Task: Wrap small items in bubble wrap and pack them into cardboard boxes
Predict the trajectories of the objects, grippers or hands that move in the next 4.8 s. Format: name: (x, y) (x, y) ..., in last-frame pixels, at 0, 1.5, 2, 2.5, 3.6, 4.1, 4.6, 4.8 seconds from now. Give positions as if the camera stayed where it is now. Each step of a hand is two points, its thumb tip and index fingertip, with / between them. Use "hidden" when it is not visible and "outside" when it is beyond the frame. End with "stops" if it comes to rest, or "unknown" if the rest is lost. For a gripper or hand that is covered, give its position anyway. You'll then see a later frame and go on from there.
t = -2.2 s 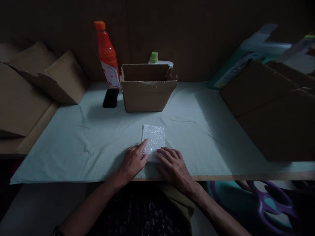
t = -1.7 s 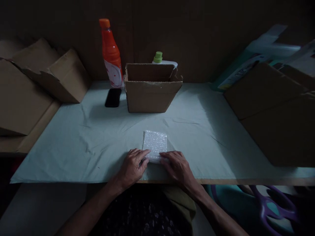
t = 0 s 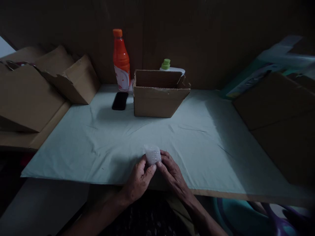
bubble wrap sheet: (153, 156) (202, 82) (148, 98) hidden (151, 131) (125, 150) hidden hidden
open cardboard box with snack packets: (157, 95) (163, 94) (161, 98) (159, 91) (172, 118) (139, 131) (78, 123) (57, 115)
left hand: (154, 163)/(157, 154) (143, 108)/(149, 105) (144, 113)/(148, 109) (143, 109)/(145, 101) unknown
right hand: (158, 163)/(152, 158) (204, 82)/(200, 78) (151, 99)/(150, 102) (148, 95)/(143, 96) (190, 135)/(194, 132) (158, 145)/(159, 137) (103, 125)/(105, 110) (88, 128)/(93, 113)

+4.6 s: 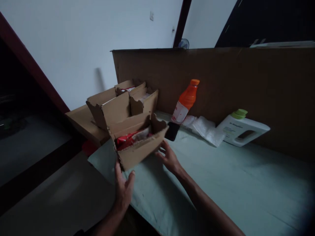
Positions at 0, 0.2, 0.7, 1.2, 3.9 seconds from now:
open cardboard box with snack packets: (138, 141) (128, 130) (123, 120) (123, 122) (134, 129)
right hand: (155, 152)/(158, 138) (139, 147)/(145, 134) (126, 142)/(134, 130) (128, 156)/(126, 150) outside

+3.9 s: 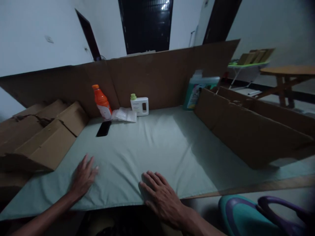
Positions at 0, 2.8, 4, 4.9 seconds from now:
open cardboard box with red packet: (263, 134) (132, 130) (126, 120) (126, 120)
bubble wrap sheet: hidden hidden (163, 137) (177, 149)
bubble wrap sheet: hidden hidden (160, 133) (171, 122)
left hand: (96, 166)/(94, 158) (113, 149)/(113, 147) (117, 144)/(113, 135) (114, 154)/(113, 145)
right hand: (147, 207)/(139, 188) (162, 124)/(166, 128) (162, 139)/(162, 134) (186, 116)/(186, 121)

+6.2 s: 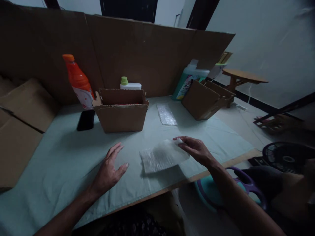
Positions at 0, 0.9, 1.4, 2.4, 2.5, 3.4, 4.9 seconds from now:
open cardboard box with red packet: (122, 111) (122, 111) (122, 111) (122, 111) (122, 111) (122, 111) (120, 151)
bubble wrap sheet: (163, 157) (142, 163) (142, 160) (144, 163) (143, 162) (139, 165) hidden
left hand: (125, 162)/(123, 147) (134, 185)/(131, 168) (131, 179)/(131, 168) (138, 175)/(143, 173) (137, 172)/(141, 168) (131, 171)/(128, 159) (83, 185)/(94, 179)
right hand: (178, 144)/(174, 141) (161, 160)/(154, 148) (152, 173)/(148, 165) (154, 174)/(149, 169) (155, 172)/(152, 164) (147, 172)/(144, 167) unknown

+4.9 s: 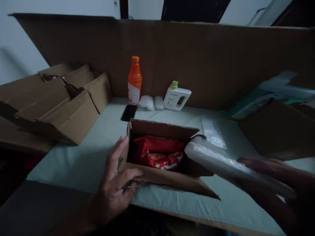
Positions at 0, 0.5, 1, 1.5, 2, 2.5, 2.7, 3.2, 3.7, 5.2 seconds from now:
open cardboard box with red packet: (165, 157) (163, 156) (164, 151) (196, 143) (105, 130) (96, 120) (95, 119) (108, 97) stops
bubble wrap sheet: hidden hidden (134, 151) (165, 139) hidden hidden hidden hidden hidden hidden
left hand: (131, 174)/(142, 174) (137, 178)/(140, 171) (128, 165)/(113, 145) (170, 163)/(158, 136) (105, 153)/(88, 147) (106, 144)/(88, 139) (108, 149)/(92, 143) (122, 117)/(111, 112) (122, 118)/(119, 113) (148, 143)/(147, 137)

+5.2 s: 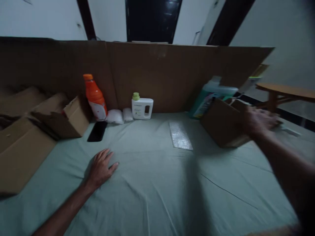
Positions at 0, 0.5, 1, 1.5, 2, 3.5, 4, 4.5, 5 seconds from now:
open cardboard box with clear snack bag: hidden hidden (136, 175) (144, 166) (143, 155) (142, 149) (142, 149) (142, 149) (138, 151)
left hand: (116, 161)/(115, 154) (115, 162)/(114, 151) (101, 191)/(103, 162) (109, 212)/(106, 173) (112, 180)/(112, 175) (116, 171)/(114, 158) (116, 171)/(113, 159) (116, 172)/(113, 159) (117, 176)/(113, 165)

